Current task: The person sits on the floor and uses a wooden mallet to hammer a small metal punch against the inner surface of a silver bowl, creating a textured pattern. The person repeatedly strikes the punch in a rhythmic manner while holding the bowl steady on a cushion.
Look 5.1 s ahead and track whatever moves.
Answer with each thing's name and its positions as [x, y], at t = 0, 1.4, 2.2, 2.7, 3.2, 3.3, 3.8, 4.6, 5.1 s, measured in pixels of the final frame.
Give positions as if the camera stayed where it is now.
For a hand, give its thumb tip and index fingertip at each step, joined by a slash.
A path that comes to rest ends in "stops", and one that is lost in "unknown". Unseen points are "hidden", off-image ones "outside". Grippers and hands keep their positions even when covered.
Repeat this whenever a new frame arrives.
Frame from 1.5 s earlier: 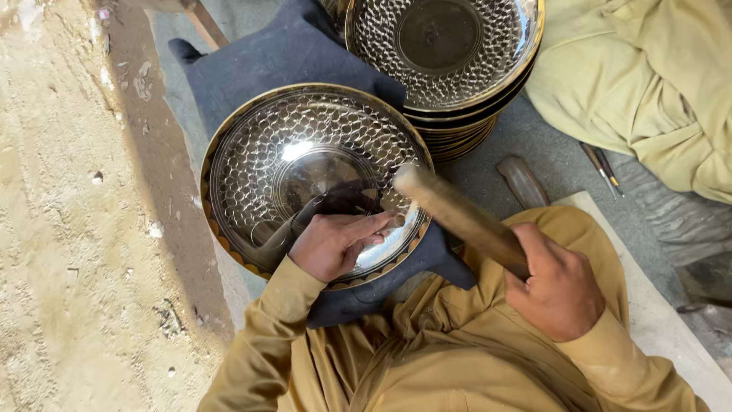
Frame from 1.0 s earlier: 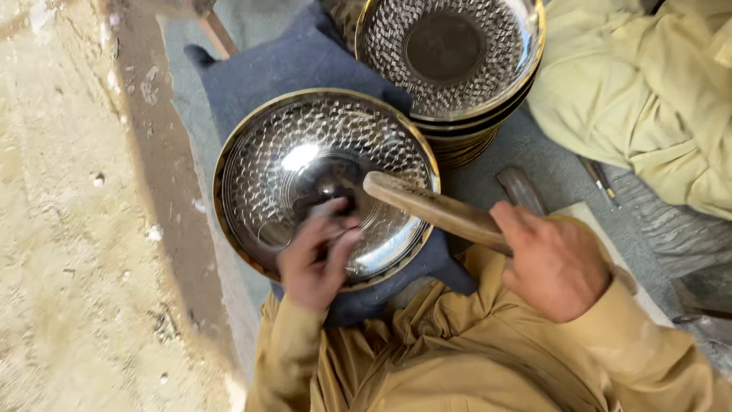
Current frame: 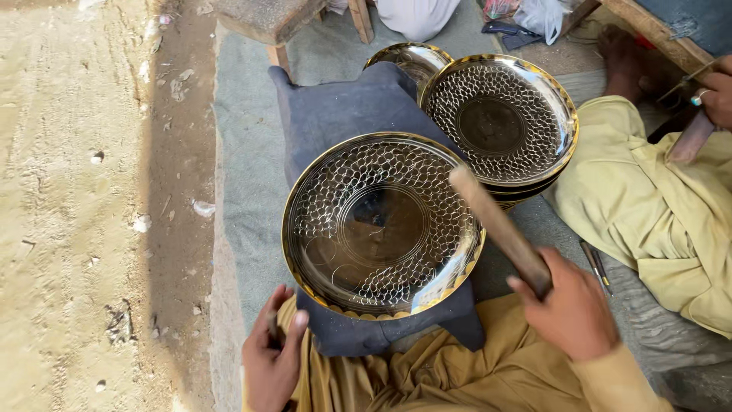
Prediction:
wooden mallet stick: [515, 246] [463, 230] [445, 236] [459, 217] [494, 251] [498, 268] [474, 315] [440, 212] [475, 260]
small metal punch: [272, 328] [326, 284] [345, 272] [358, 272] [371, 269] [379, 269] [408, 287] [348, 271] [365, 268]
silver bowl with gold rim: [383, 225] [367, 236] [372, 225] stops
left hand: [299, 315]/[281, 290] [349, 307]/[337, 279] [368, 286]/[349, 274] [378, 286]/[361, 270] [382, 288]/[374, 261] [384, 288]/[379, 259] [398, 302]/[416, 277] [370, 289]/[351, 268] [376, 288]/[371, 262]
right hand: [516, 283]/[530, 256] [457, 267]/[471, 241] [456, 240]/[440, 222] [477, 227]/[451, 189] [514, 270]/[486, 228] [525, 290]/[496, 252] [482, 347]/[493, 328] [472, 237]/[459, 202] [496, 282]/[475, 246]

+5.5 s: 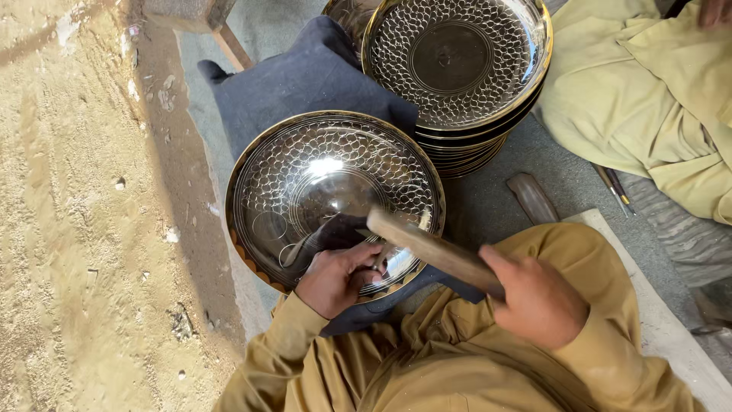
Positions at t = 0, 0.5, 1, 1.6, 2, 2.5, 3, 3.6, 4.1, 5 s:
wooden mallet stick: [457, 261] [479, 259] [430, 215] [431, 206] [422, 212] [385, 187] [463, 229] [486, 292] [417, 201] [449, 201]
small metal punch: [380, 252] [362, 259] [361, 250] [354, 253] [337, 262] [334, 260] [366, 254] [403, 279] [349, 252] [348, 257]
left hand: [376, 279]/[386, 245] [364, 277]/[369, 241] [363, 274]/[356, 240] [368, 274]/[351, 242] [360, 270]/[336, 252] [364, 270]/[334, 258] [376, 271]/[365, 240] [385, 290]/[409, 269] [371, 271]/[353, 243] [373, 272]/[348, 255]
right hand: [496, 296]/[480, 243] [476, 293]/[497, 277] [455, 244]/[453, 215] [447, 232]/[441, 197] [433, 227]/[411, 209] [399, 191]/[386, 173] [491, 247]/[453, 212] [479, 307]/[500, 292] [460, 235]/[452, 195] [449, 215]/[437, 206]

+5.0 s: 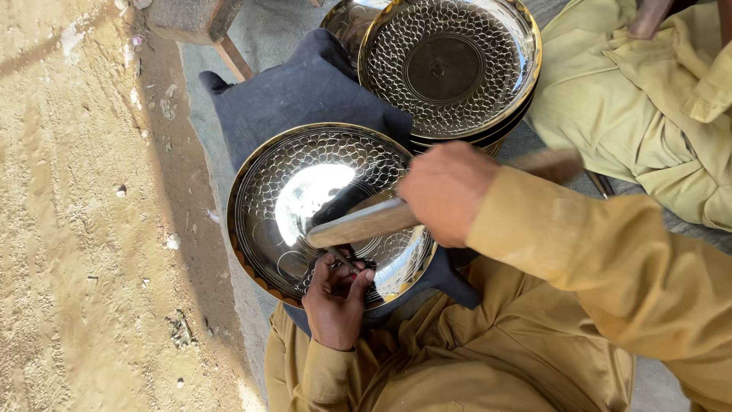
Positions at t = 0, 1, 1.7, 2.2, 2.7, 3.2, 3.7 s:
wooden mallet stick: [440, 201] [481, 295] [520, 365] [489, 365] [507, 365] [473, 225] [461, 282]
small metal punch: [342, 259] [406, 281] [276, 350] [296, 331] [349, 266] [370, 262] [388, 273]
left hand: [367, 273]/[342, 256] [394, 296]/[418, 278] [300, 355]/[278, 344] [314, 342]/[297, 326] [360, 297]/[343, 258] [376, 289]/[367, 253] [378, 294]/[393, 263]
right hand: [441, 215]/[429, 206] [490, 316]/[496, 294] [510, 376]/[507, 344] [538, 334]/[550, 304] [550, 330]/[563, 286] [507, 276]/[501, 232] [489, 319]/[486, 269]

